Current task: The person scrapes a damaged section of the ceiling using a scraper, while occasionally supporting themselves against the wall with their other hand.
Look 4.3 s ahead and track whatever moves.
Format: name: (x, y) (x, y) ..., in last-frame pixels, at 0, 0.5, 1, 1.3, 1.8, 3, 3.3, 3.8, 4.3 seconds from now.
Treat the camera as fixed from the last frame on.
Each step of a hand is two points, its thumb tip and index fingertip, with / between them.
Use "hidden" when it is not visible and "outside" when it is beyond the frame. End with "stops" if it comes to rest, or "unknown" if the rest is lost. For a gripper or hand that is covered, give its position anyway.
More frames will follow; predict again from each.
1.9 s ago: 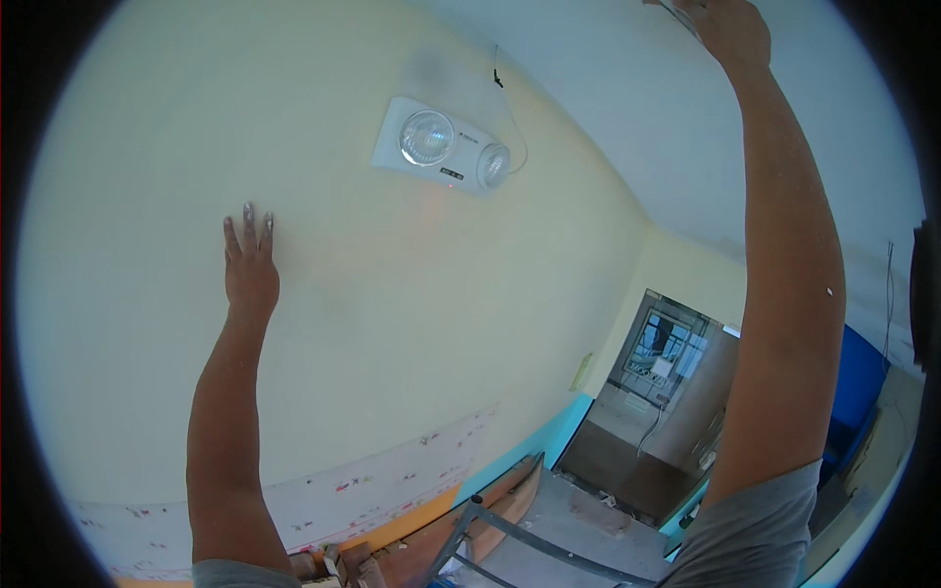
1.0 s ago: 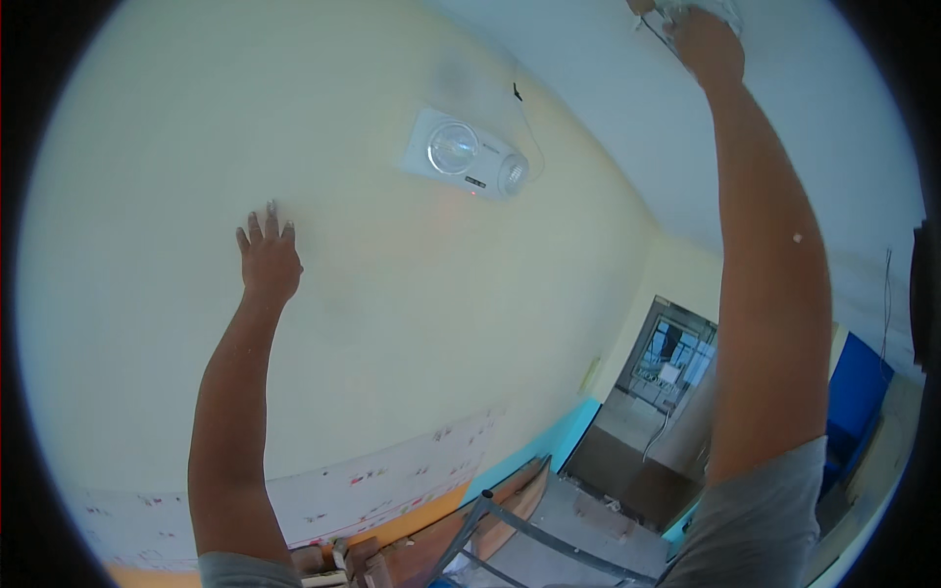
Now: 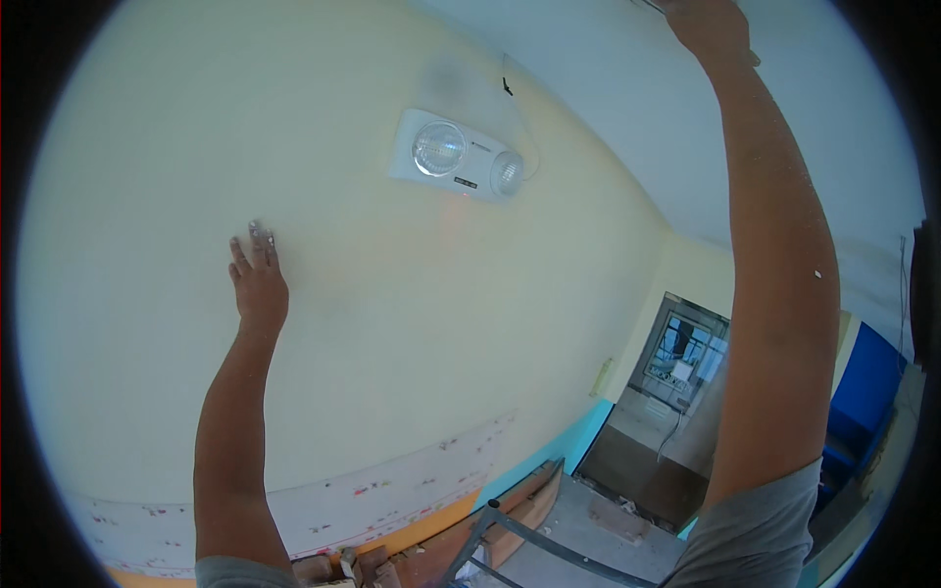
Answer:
metal scraper with wooden handle: (656, 6) (665, 9) (632, 0) outside outside outside outside outside (663, 14)

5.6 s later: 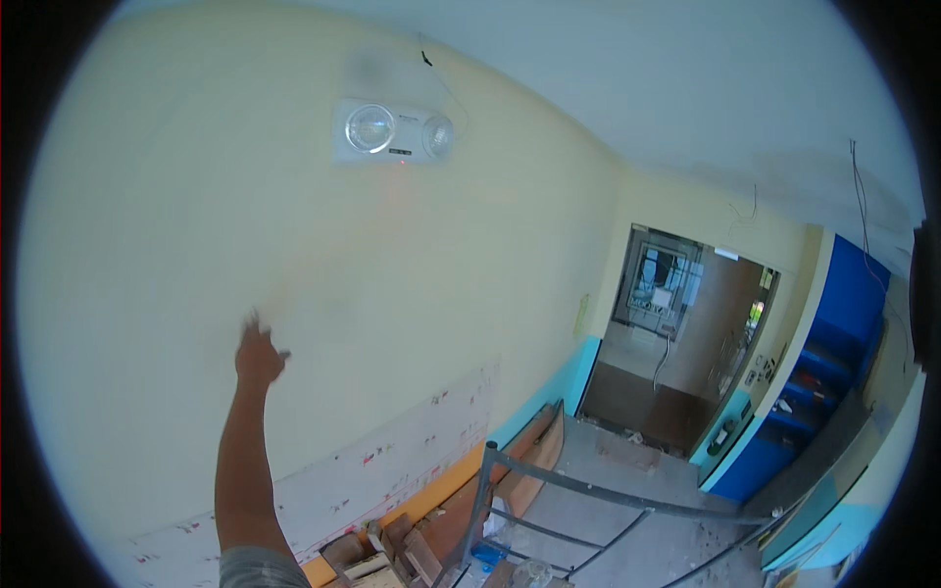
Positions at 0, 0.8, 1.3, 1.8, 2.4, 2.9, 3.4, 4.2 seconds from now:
metal scraper with wooden handle: hidden outside outside outside outside (558, 577) (528, 291) outside
left hand: (283, 355)/(265, 322) (350, 577)/(341, 581) outside outside/(388, 587) outside outside/(540, 578) (532, 294)/(495, 268) outside

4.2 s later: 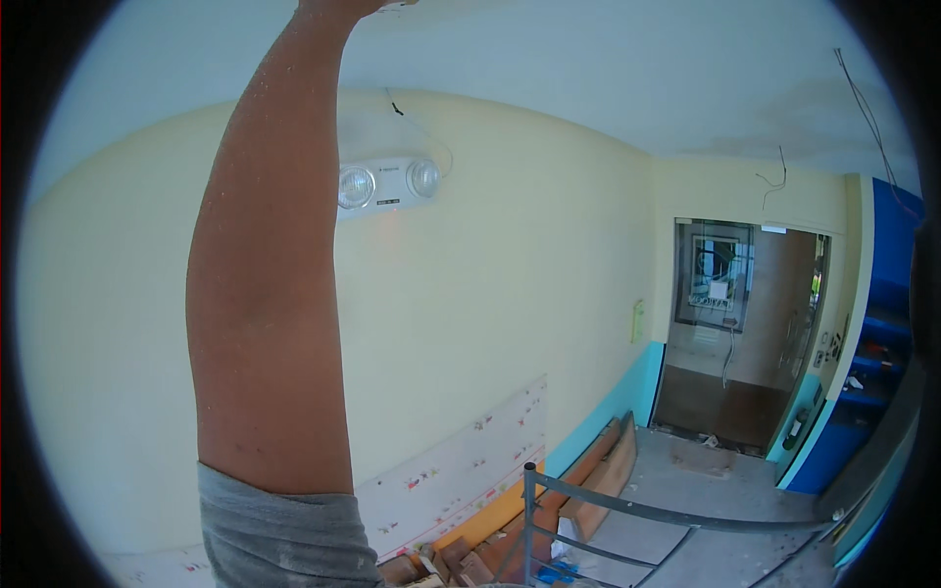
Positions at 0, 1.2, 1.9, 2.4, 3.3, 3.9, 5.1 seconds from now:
metal scraper with wooden handle: (385, 6) outside (416, 1) (402, 7) (349, 22) (411, 5) (331, 11)

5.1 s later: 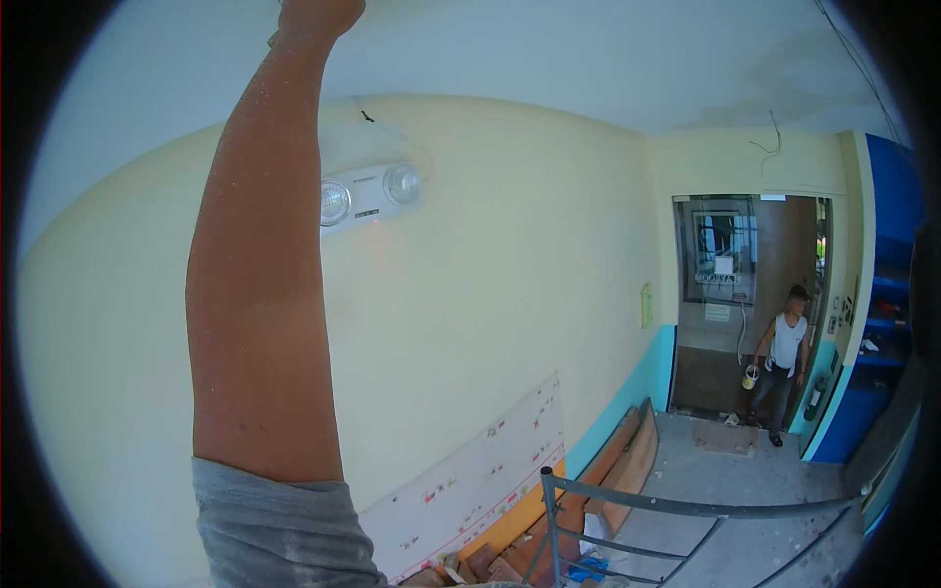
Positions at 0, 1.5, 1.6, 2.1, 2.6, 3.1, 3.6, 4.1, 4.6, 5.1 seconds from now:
metal scraper with wooden handle: (276, 34) (344, 16) (298, 43) (350, 25) (295, 56) (352, 15) (335, 14) (282, 46) (335, 23) (393, 39)
left hand: outside (321, 10)/(318, 5) (349, 9)/(346, 2) (338, 38)/(336, 27) (344, 21)/(346, 13) (328, 25)/(329, 17) (321, 22)/(326, 14) (333, 14)/(333, 11) (333, 35)/(340, 26) (386, 47)/(391, 42)
right hand: outside outside outside outside outside stops

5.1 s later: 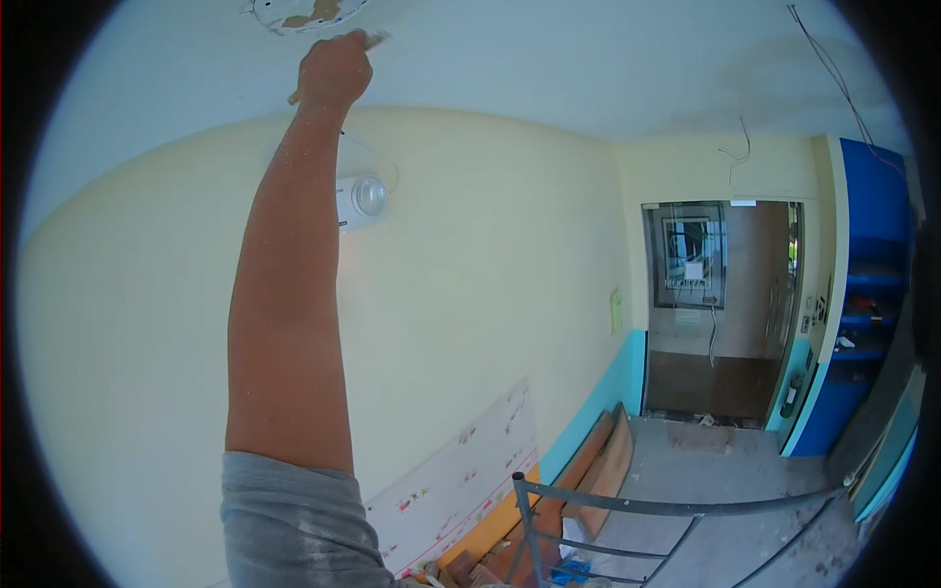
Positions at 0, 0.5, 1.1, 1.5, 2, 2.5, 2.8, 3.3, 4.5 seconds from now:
metal scraper with wooden handle: (365, 43) (400, 148) (457, 250) (553, 507) (582, 325) outside outside outside outside
left hand: (357, 51)/(363, 45) (394, 153)/(392, 144) (469, 251)/(456, 232) (566, 538)/(559, 517) (286, 383)/(260, 362) (238, 376)/(197, 337) stops
right hand: outside outside (621, 515)/(626, 512) (546, 509)/(551, 509) (577, 324)/(602, 304) outside outside outside outside

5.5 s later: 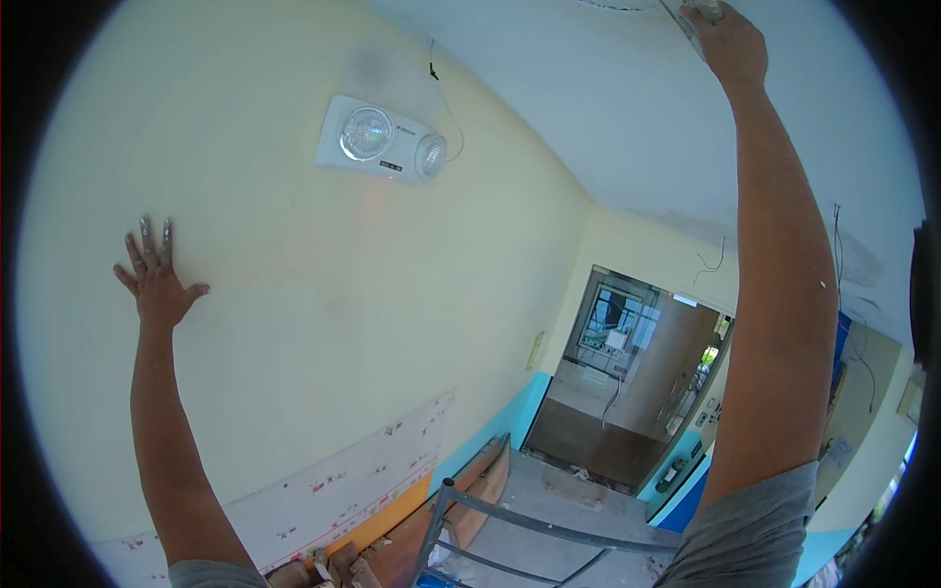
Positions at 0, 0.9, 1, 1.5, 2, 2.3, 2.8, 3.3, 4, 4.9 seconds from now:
metal scraper with wooden handle: (692, 21) (702, 32) (670, 48) (701, 30) (702, 38) (709, 33) (688, 45) (675, 7) (675, 30) outside
right hand: (691, 9)/(709, 16) outside (679, 13)/(693, 13) (699, 10)/(717, 21) (700, 23)/(720, 29) (702, 17)/(721, 21) (690, 43)/(697, 31) outside (675, 5)/(697, 12) outside

